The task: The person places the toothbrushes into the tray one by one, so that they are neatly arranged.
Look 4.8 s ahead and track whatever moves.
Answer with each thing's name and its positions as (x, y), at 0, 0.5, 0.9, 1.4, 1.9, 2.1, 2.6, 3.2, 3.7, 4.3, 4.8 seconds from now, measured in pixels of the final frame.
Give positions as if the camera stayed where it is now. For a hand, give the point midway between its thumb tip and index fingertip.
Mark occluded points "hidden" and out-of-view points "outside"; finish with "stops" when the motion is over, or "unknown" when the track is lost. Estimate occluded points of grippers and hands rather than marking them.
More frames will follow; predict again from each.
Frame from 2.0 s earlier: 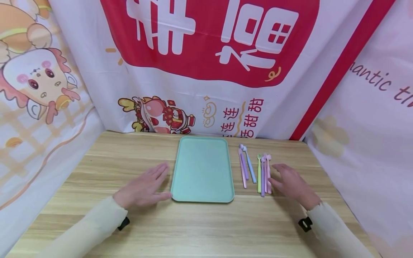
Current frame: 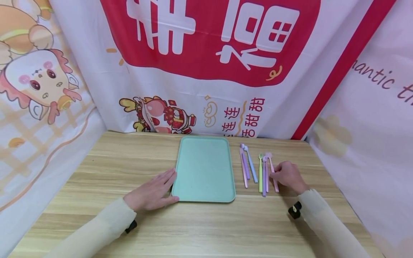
pink toothbrush: (273, 173) (274, 168) (275, 164) (269, 162) (260, 160) (255, 161) (241, 165) (220, 165) (204, 161) (189, 162) (184, 165)
right hand: (268, 175) (270, 170) (270, 166) (266, 164) (257, 163) (252, 164) (238, 167) (217, 167) (201, 162) (186, 163) (181, 166)

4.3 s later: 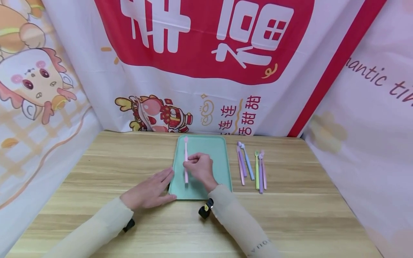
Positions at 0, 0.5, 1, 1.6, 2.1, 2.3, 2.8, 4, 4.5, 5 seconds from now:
right hand: (183, 162) (178, 164) (176, 167) (176, 168) (175, 168) (175, 168) (179, 165) (226, 165) (255, 165) (261, 167)

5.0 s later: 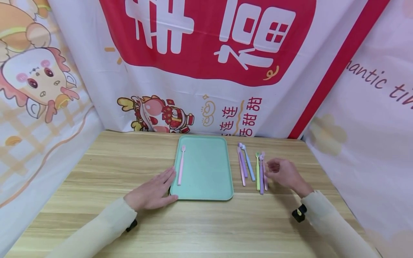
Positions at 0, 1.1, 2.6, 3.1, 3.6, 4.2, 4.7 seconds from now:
pink toothbrush: (265, 173) (265, 172) (267, 162) (258, 156) (245, 159) (228, 162) (212, 165)
right hand: (262, 168) (260, 171) (263, 164) (256, 161) (242, 162) (224, 165) (208, 168)

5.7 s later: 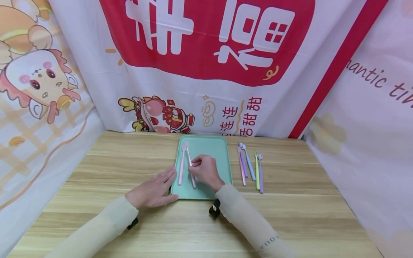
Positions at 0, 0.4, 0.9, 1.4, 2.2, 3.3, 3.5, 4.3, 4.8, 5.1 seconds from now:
right hand: (188, 166) (187, 164) (185, 166) (185, 167) (184, 167) (187, 161) (191, 162) (232, 171) (255, 170) (259, 171)

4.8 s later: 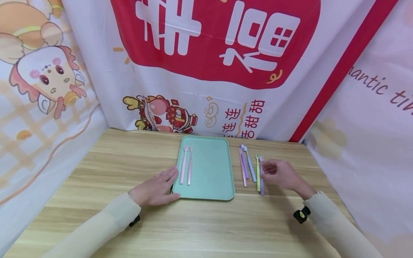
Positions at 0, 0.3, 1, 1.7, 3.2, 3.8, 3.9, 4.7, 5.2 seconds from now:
purple toothbrush: (262, 176) (262, 176) (262, 176) (266, 172) (253, 160) (239, 162) (234, 162) (212, 160) (203, 161)
right hand: (257, 171) (261, 173) (259, 176) (259, 173) (248, 162) (231, 164) (227, 164) (206, 161) (198, 162)

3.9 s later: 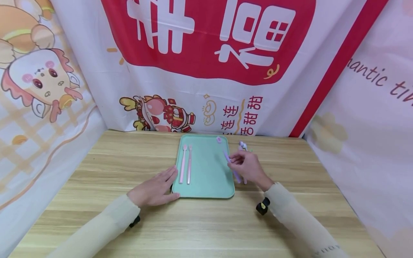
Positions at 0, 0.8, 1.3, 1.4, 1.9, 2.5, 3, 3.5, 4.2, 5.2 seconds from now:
purple toothbrush: (229, 161) (208, 159) (200, 160) (199, 160) (197, 162) stops
right hand: (225, 162) (205, 160) (196, 161) (196, 161) (194, 163) (193, 164) (193, 164) (192, 164) (192, 165) (204, 158)

